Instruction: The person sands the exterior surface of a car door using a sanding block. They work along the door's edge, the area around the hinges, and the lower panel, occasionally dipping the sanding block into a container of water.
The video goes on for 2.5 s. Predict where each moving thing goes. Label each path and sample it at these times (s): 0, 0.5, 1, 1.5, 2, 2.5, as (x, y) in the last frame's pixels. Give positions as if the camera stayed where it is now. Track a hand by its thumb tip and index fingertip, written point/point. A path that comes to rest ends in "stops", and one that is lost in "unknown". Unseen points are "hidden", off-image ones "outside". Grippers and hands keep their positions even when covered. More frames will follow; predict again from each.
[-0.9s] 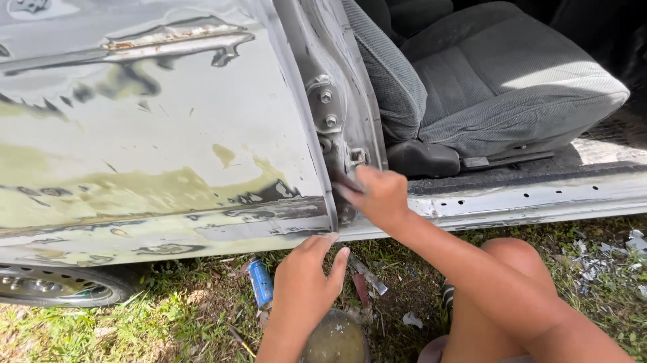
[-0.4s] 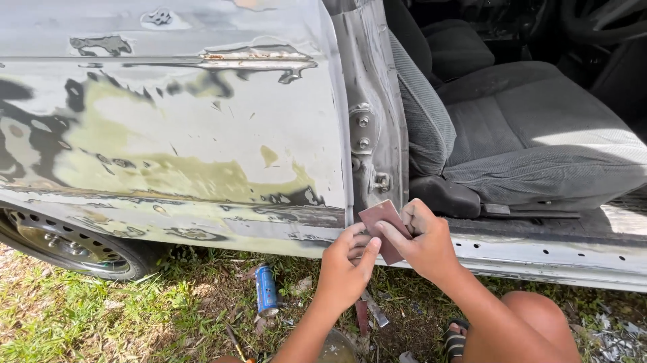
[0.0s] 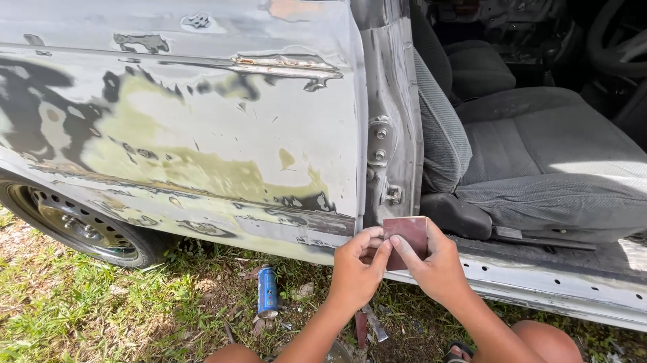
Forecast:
reddish-brown sandpaper piece: (405, 238) (382, 228) (377, 220) stops
left hand: (391, 244)/(385, 228) (359, 223)/(358, 216) (357, 216)/(352, 213) (356, 215)/(355, 213) (357, 215)/(360, 214) (357, 226)/(355, 216)
right hand: (397, 240)/(396, 227) (370, 225)/(381, 222) (365, 212)/(368, 211) (365, 215)/(367, 211) stops

